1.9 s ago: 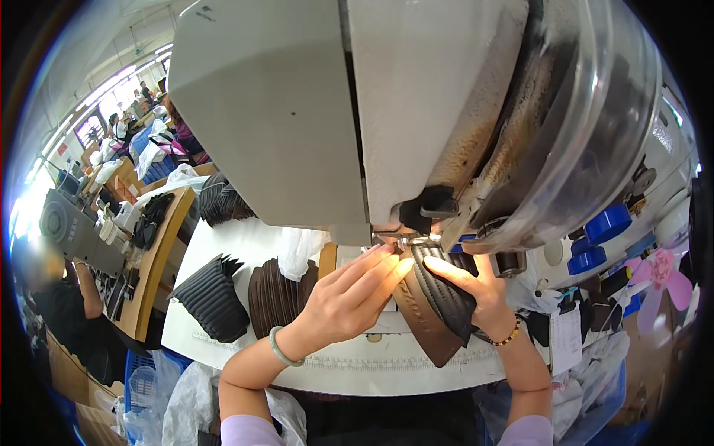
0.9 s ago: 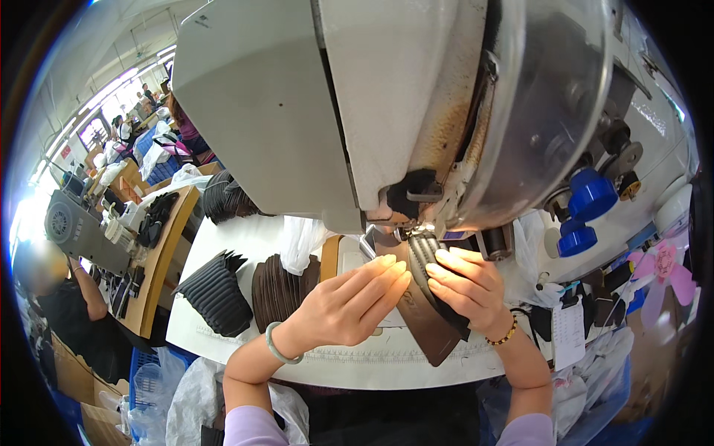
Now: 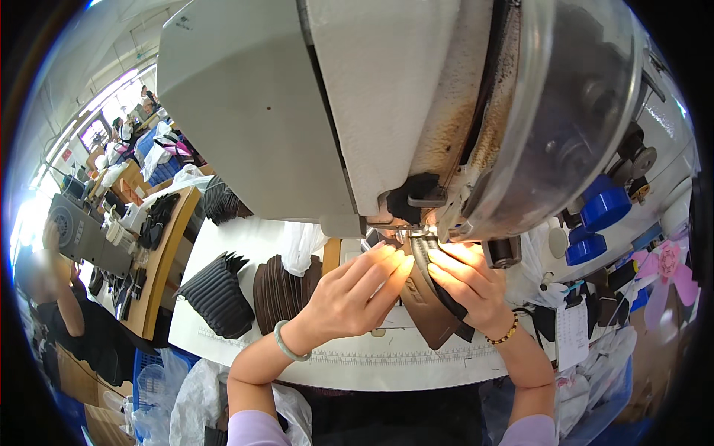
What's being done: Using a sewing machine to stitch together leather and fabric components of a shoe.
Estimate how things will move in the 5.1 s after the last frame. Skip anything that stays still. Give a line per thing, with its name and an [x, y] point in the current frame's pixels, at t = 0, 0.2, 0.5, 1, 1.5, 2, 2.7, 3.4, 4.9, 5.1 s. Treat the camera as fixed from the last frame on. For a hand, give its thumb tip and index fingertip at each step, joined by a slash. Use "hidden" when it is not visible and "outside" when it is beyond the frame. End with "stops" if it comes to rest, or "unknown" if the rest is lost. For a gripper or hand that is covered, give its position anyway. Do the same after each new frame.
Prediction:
black ribbed fabric shoe panel: [433, 275] [433, 274] [432, 276] [356, 279] [345, 275] [336, 266] [348, 267] [360, 276] [360, 271] [357, 270]
curved brown leather strip: [424, 306] [425, 304] [419, 310] [322, 238] hidden hidden hidden [324, 253] [323, 242] [320, 242]
blue-handled thread snips: hidden hidden hidden [502, 333] [495, 334] [499, 346] [464, 288] [490, 223] [497, 215] [477, 232]
metal bobbin cover cap: hidden hidden hidden [430, 245] [465, 254] [465, 254] [465, 254] hidden [467, 241] [453, 253]
left hand: [388, 281]/[406, 261] [388, 283]/[409, 260] [396, 279]/[413, 258] [353, 258]/[362, 239] [349, 259]/[355, 236] [332, 237]/[345, 224] [343, 243]/[354, 224] [353, 260]/[357, 238] [347, 248]/[350, 232] [345, 249]/[348, 232]
right hand: [436, 285]/[431, 273] [436, 287]/[431, 274] [437, 287]/[430, 270] [414, 278]/[419, 230] [487, 344]/[497, 324] [497, 328]/[493, 313] [432, 275]/[438, 264] [445, 221]/[441, 221] [445, 186]/[460, 222] [432, 195]/[441, 222]

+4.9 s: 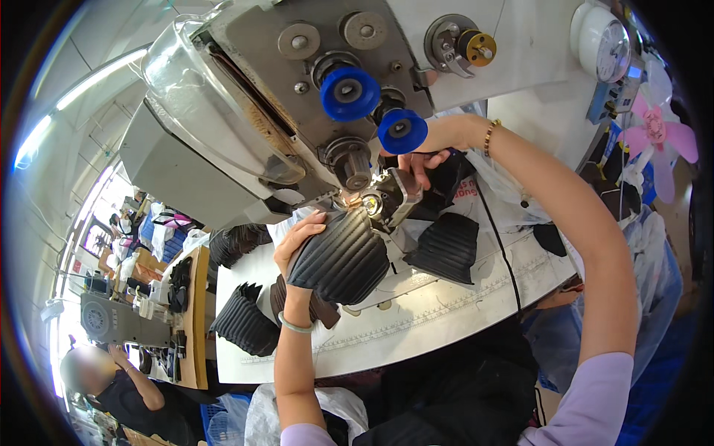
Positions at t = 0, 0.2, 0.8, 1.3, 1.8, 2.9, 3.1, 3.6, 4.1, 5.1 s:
black ribbed fabric shoe panel: [344, 256] [341, 256] [340, 257] [352, 244] [311, 249] [392, 250] [398, 246] [392, 239] [378, 255] [405, 237]
curved brown leather strip: [303, 243] [301, 244] [297, 252] [306, 236] [296, 228] hidden hidden hidden [342, 271] [397, 271]
blue-handled thread snips: [424, 156] [412, 179] [402, 178] [391, 174] [383, 162] [388, 169] [382, 170] [365, 170] [419, 214] [415, 248]
metal bobbin cover cap: [404, 190] [392, 204] [385, 205] [385, 205] [385, 205] [385, 205] [385, 205] [385, 205] [385, 205] hidden
left hand: [323, 240]/[322, 226] [321, 241]/[320, 227] [318, 243]/[318, 226] [407, 310]/[366, 250] [355, 239]/[345, 220] [358, 213]/[346, 216] [355, 210]/[350, 218] [357, 224]/[358, 231] [329, 258]/[337, 234] [349, 258]/[360, 233]
right hand: [378, 154]/[415, 179] [373, 167]/[393, 186] [367, 165]/[377, 175] [381, 162]/[383, 174] [373, 160]/[375, 180] [361, 171]/[359, 182] [359, 174]/[359, 185] [357, 184]/[354, 187] [408, 232]/[419, 209] [432, 240]/[386, 220]

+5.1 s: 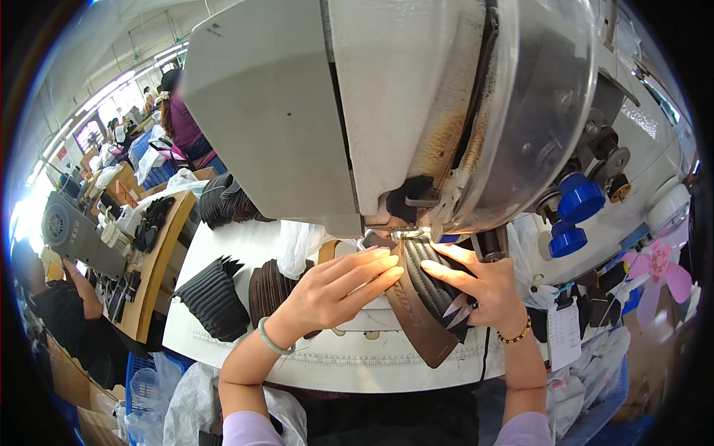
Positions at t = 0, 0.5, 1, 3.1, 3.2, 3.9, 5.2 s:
black ribbed fabric shoe panel: [433, 284] [434, 279] [431, 282] [425, 271] [425, 272] [422, 265] [418, 266]
left hand: [369, 285]/[396, 267] [379, 282]/[396, 263] [377, 286]/[393, 270] [377, 293]/[399, 273] [378, 295]/[399, 274] [377, 285]/[399, 264] [381, 302]/[400, 281]
right hand: [451, 294]/[425, 263] [446, 291]/[435, 267] [446, 299]/[434, 271] [435, 297]/[427, 279] [435, 298]/[426, 279] [430, 292]/[420, 276] [430, 293]/[423, 287]

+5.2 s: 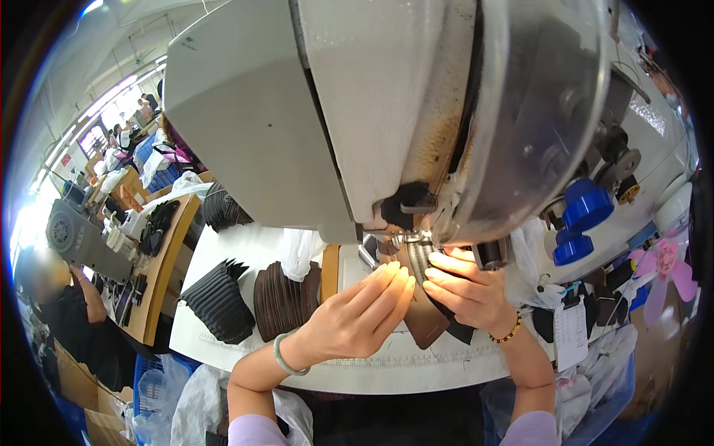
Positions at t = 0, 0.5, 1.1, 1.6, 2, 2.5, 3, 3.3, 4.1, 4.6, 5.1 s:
black ribbed fabric shoe panel: [422, 268] [421, 256] [418, 258] [421, 255] [421, 251] [418, 257] [419, 256] [436, 259] [431, 256] [452, 245] [456, 250]
curved brown leather strip: [421, 312] [416, 297] [409, 297] [410, 299] [401, 284] [397, 254] [399, 254] [401, 256] [400, 249] hidden hidden
left hand: [384, 305]/[403, 283] [384, 293]/[404, 267] [374, 304]/[400, 274] [376, 295]/[401, 273] [378, 282]/[397, 259] [394, 291]/[406, 277] [400, 292]/[407, 279] [398, 290]/[407, 283] [393, 278]/[401, 268] [388, 262]/[394, 251] [385, 260]/[387, 256]
right hand: [434, 295]/[427, 289] [436, 288]/[421, 275] [431, 286]/[420, 279] [433, 286]/[421, 278] [428, 275]/[420, 269] [429, 272]/[423, 267] [431, 270]/[423, 266] [436, 286]/[446, 238] [449, 265]/[451, 248] [448, 250]/[444, 249] [445, 247]/[447, 235]

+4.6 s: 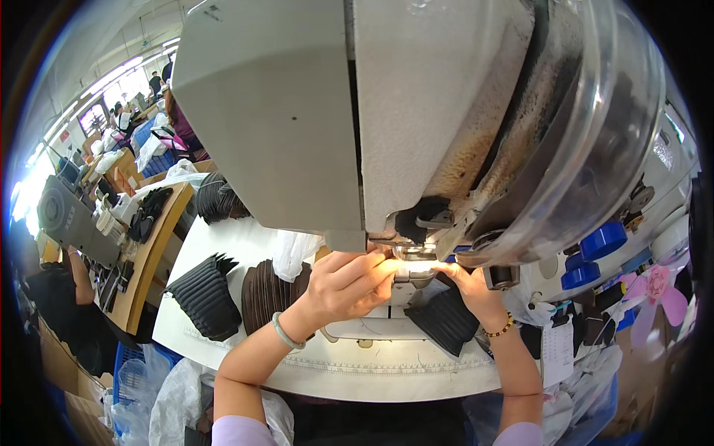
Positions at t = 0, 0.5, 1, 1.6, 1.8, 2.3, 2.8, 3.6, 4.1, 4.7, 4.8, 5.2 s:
black ribbed fabric shoe panel: [446, 259] [451, 264] [452, 237] [422, 354] [395, 372] [356, 365] hidden hidden hidden hidden hidden hidden
curved brown leather strip: hidden hidden hidden [442, 302] [398, 327] [353, 322] hidden hidden hidden hidden hidden hidden
black ribbed fabric shoe panel: [445, 319] [445, 319] [445, 319] [445, 319] [445, 319] [445, 319] [445, 319] [433, 328] [433, 319] [432, 308] stops
curved brown leather strip: hidden hidden hidden hidden [302, 302] [302, 302] [302, 302] [302, 294] [330, 317] [380, 329] [384, 338] [403, 325]
left hand: [384, 271]/[391, 261] [381, 270]/[383, 265] [355, 260]/[361, 258] [359, 340]/[362, 320] [384, 356]/[388, 338] [329, 362]/[320, 347] [183, 284]/[164, 291] [309, 295]/[292, 285] [337, 317]/[319, 283] [343, 302]/[374, 286] [359, 307]/[385, 297] [377, 310]/[401, 294]
right hand: [442, 263]/[438, 262] [440, 260]/[443, 248] [417, 262]/[433, 236] [436, 359]/[440, 329] [407, 372]/[404, 349] [387, 380]/[383, 352] [456, 348]/[454, 338] [450, 332]/[429, 321] [437, 316]/[438, 295] [433, 308]/[425, 296] [432, 308]/[422, 301] [431, 306]/[420, 303]

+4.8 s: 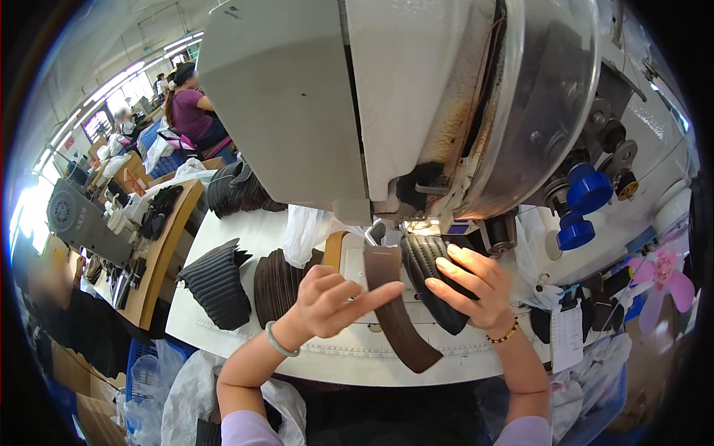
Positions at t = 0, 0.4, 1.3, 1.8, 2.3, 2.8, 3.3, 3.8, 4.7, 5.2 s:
blue-handled thread snips: [507, 343] [507, 343] [507, 343] [507, 343] [507, 343] [507, 343] [507, 343] [507, 343] [507, 343] [501, 329]
black ribbed fabric shoe panel: [437, 281] [441, 280] [441, 277] [440, 276] [442, 276] [434, 276] [434, 273] [434, 267] [378, 285] [350, 278]
curved brown leather strip: [393, 314] [411, 301] [419, 304] [419, 302] [422, 300] [380, 265] [427, 312] [429, 301] [323, 266] hidden
metal bobbin cover cap: hidden hidden hidden hidden hidden hidden hidden hidden [424, 242] [458, 245]
left hand: [369, 287]/[393, 275] [387, 290]/[409, 272] [378, 276]/[409, 252] [382, 281]/[410, 256] [381, 271]/[409, 254] [377, 263]/[382, 243] [391, 288]/[406, 268] [389, 276]/[406, 256] [362, 270]/[366, 250] [353, 251]/[351, 235]
right hand: [440, 286]/[430, 278] [439, 285]/[428, 281] [433, 282]/[428, 270] [434, 286]/[430, 274] [434, 284]/[431, 270] [434, 288]/[429, 276] [435, 290]/[431, 278] [431, 284]/[430, 268] [422, 269]/[436, 229] [480, 332]/[497, 313]

